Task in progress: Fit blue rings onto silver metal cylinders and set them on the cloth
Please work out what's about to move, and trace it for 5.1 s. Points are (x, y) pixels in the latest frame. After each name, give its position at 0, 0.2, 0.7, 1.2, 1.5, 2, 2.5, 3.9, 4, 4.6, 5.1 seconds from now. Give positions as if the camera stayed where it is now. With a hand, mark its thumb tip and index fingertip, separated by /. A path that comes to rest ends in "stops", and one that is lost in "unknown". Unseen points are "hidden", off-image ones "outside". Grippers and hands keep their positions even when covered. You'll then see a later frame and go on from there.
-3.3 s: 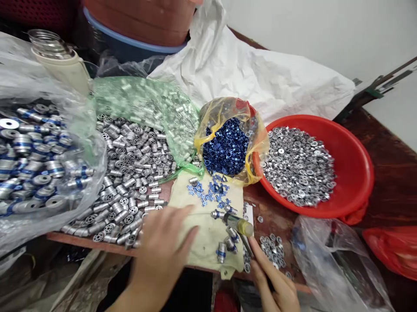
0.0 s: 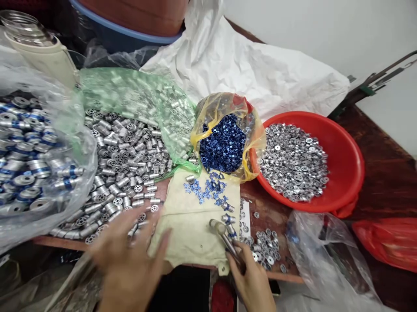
small mallet with yellow tip: (230, 247) (226, 245) (207, 252) (233, 229) (222, 233) (224, 259) (229, 223) (234, 208) (233, 224) (227, 250) (241, 235)
silver and blue spool assembly: hidden (217, 253) (190, 232) hidden hidden hidden hidden hidden hidden hidden hidden
silver and blue spool assembly: (232, 232) (232, 232) (232, 232) (217, 239) (205, 245) (192, 231) hidden hidden hidden hidden hidden
silver and blue spool assembly: (228, 207) (228, 207) (228, 207) (228, 207) (228, 207) (228, 207) (228, 207) (228, 207) (216, 226) (197, 224) hidden
left hand: (163, 238)/(175, 221) (206, 249)/(217, 241) (181, 229)/(194, 225) (167, 241)/(177, 227) (198, 237)/(208, 233) (186, 226)/(196, 223) (170, 257)/(173, 237) unknown
right hand: (230, 257)/(231, 249) (213, 253)/(216, 264) (224, 273)/(211, 245) (230, 239)/(234, 235) (211, 242)/(203, 243) (226, 270)/(214, 241) (228, 228)/(226, 224) (229, 218)/(229, 216) (218, 229)/(217, 226) (229, 265)/(217, 237) (243, 240)/(240, 228)

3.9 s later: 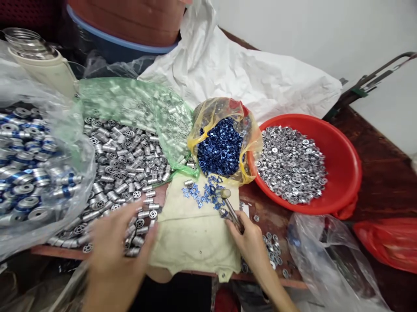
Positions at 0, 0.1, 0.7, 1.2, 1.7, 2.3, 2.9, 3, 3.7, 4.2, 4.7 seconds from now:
small mallet with yellow tip: (231, 212) (229, 228) (223, 254) (240, 239) (257, 238) stops
silver and blue spool assembly: (224, 213) (214, 231) (195, 229) hidden hidden hidden hidden hidden hidden hidden hidden
silver metal cylinder: (188, 183) (188, 183) (188, 183) (188, 181) (186, 217) (190, 227) (194, 229) (191, 228) (192, 229) (190, 234) (208, 247)
blue ring: hidden hidden hidden hidden hidden (195, 232) (198, 230) (194, 228) (195, 229) (194, 235) (205, 252)
silver end cap: hidden hidden hidden hidden hidden hidden hidden hidden (202, 229) (198, 237) hidden
right hand: (228, 222)/(228, 219) (217, 234)/(216, 231) (228, 271)/(215, 242) (243, 244)/(240, 232) (219, 192)/(217, 196) (200, 235)/(198, 224) (242, 222)/(244, 212) (257, 214)/(257, 214) (207, 233)/(203, 225) (204, 241)/(199, 229) (203, 257)/(205, 250)

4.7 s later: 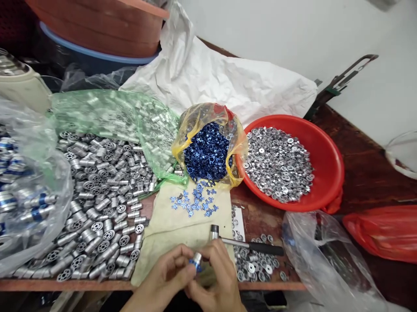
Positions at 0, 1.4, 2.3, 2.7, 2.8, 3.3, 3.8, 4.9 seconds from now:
small mallet with yellow tip: (241, 244) (241, 244) (241, 244) (241, 244) (241, 244) (239, 242) (235, 225) (235, 225)
silver metal cylinder: (197, 259) (188, 250) (194, 239) stops
blue ring: (195, 265) (185, 254) (191, 238) stops
silver metal cylinder: hidden hidden hidden (183, 241) (186, 246) (181, 239) (189, 253) (188, 246)
blue ring: hidden hidden hidden (185, 242) (188, 246) (180, 240) (189, 255) (187, 248)
left hand: (193, 259)/(195, 259) (190, 256)/(190, 252) (156, 194)/(157, 193) (178, 245)/(183, 221) (179, 250)/(187, 227) (179, 246)/(185, 233) (186, 258)/(188, 246) (185, 254)/(186, 239)
right hand: (192, 271)/(194, 263) (203, 261)/(193, 242) (199, 204)/(196, 204) (189, 246)/(184, 237) (190, 250)/(186, 241) (247, 240)/(241, 238) (246, 244)/(243, 242) (203, 250)/(198, 238)

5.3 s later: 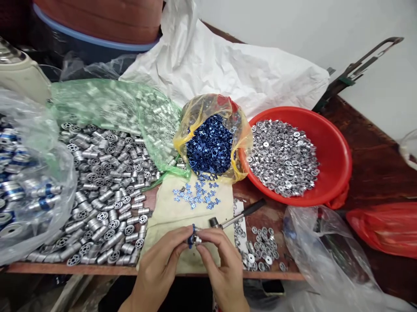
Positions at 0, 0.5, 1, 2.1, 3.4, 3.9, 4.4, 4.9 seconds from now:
silver metal cylinder: (191, 240) (191, 244) (202, 269) (183, 244) (209, 243) stops
blue ring: (192, 242) (192, 245) (201, 276) (181, 245) (205, 244) stops
silver metal cylinder: hidden hidden hidden hidden hidden (146, 205) (192, 248) (189, 246)
blue ring: hidden hidden hidden hidden hidden (202, 218) (197, 246) (192, 247)
silver end cap: (197, 240) (197, 244) (198, 283) hidden (202, 245) stops
left hand: (182, 243)/(193, 232) (180, 248)/(195, 240) (198, 264)/(200, 264) (184, 248)/(190, 237) (152, 216)/(151, 206) (145, 205)/(145, 202) (186, 251)/(195, 246) (183, 254)/(189, 245)
right hand: (202, 245)/(199, 237) (198, 249)/(196, 241) (198, 280)/(203, 269) (197, 241)/(191, 233) (203, 179)/(201, 181) (205, 223)/(200, 215) (198, 250)/(195, 241) (250, 263)/(261, 241)

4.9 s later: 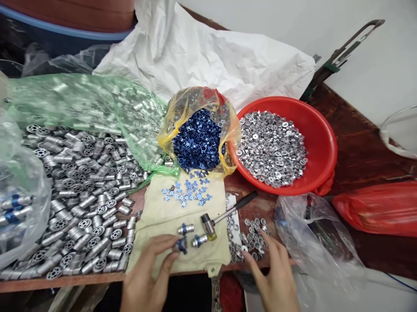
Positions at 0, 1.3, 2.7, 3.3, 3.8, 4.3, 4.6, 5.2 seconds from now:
silver metal cylinder: (179, 246) (189, 245) (201, 270) (193, 248) (194, 243) (189, 247) (188, 247) (183, 246)
blue ring: (182, 246) (189, 247) (199, 277) (192, 253) (194, 250) (185, 248) (184, 248) (191, 244)
left hand: (173, 254)/(178, 245) (188, 246)/(191, 242) (189, 261)/(197, 254) (194, 253)/(196, 247) (196, 248)/(200, 242) (188, 251)/(194, 238) (186, 253)/(195, 239) (182, 251)/(186, 242)
right hand: (243, 255)/(253, 233) (241, 227)/(239, 228) (191, 281)/(196, 274) (234, 223)/(234, 225) (208, 247)/(202, 234) (205, 245)/(197, 234) (203, 246)/(195, 239) (182, 259)/(182, 236)

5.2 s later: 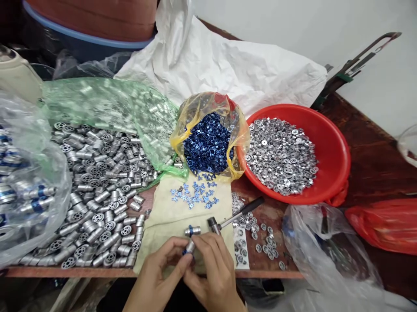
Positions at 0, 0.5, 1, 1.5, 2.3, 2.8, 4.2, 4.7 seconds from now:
silver metal cylinder: (190, 248) (208, 243) (208, 243) (208, 243) (208, 243) hidden hidden hidden
silver metal cylinder: hidden (138, 198) (179, 228) (186, 241) (185, 242) (190, 235) (191, 261) (196, 243)
blue ring: hidden hidden (185, 225) (192, 242) (190, 242) (189, 237) hidden (196, 251)
left hand: (190, 252)/(194, 244) (137, 196)/(138, 193) (175, 233)/(184, 220) (187, 237)/(186, 239) (187, 246)/(186, 244) (190, 238)/(186, 240) (194, 259)/(194, 263) (195, 243)/(199, 240)
right hand: (190, 260)/(191, 237) (210, 175)/(207, 178) (199, 233)/(193, 222) (198, 249)/(194, 231) (251, 231)/(251, 229) (209, 244)/(206, 230) (196, 271)/(202, 251) (217, 247)/(214, 240)

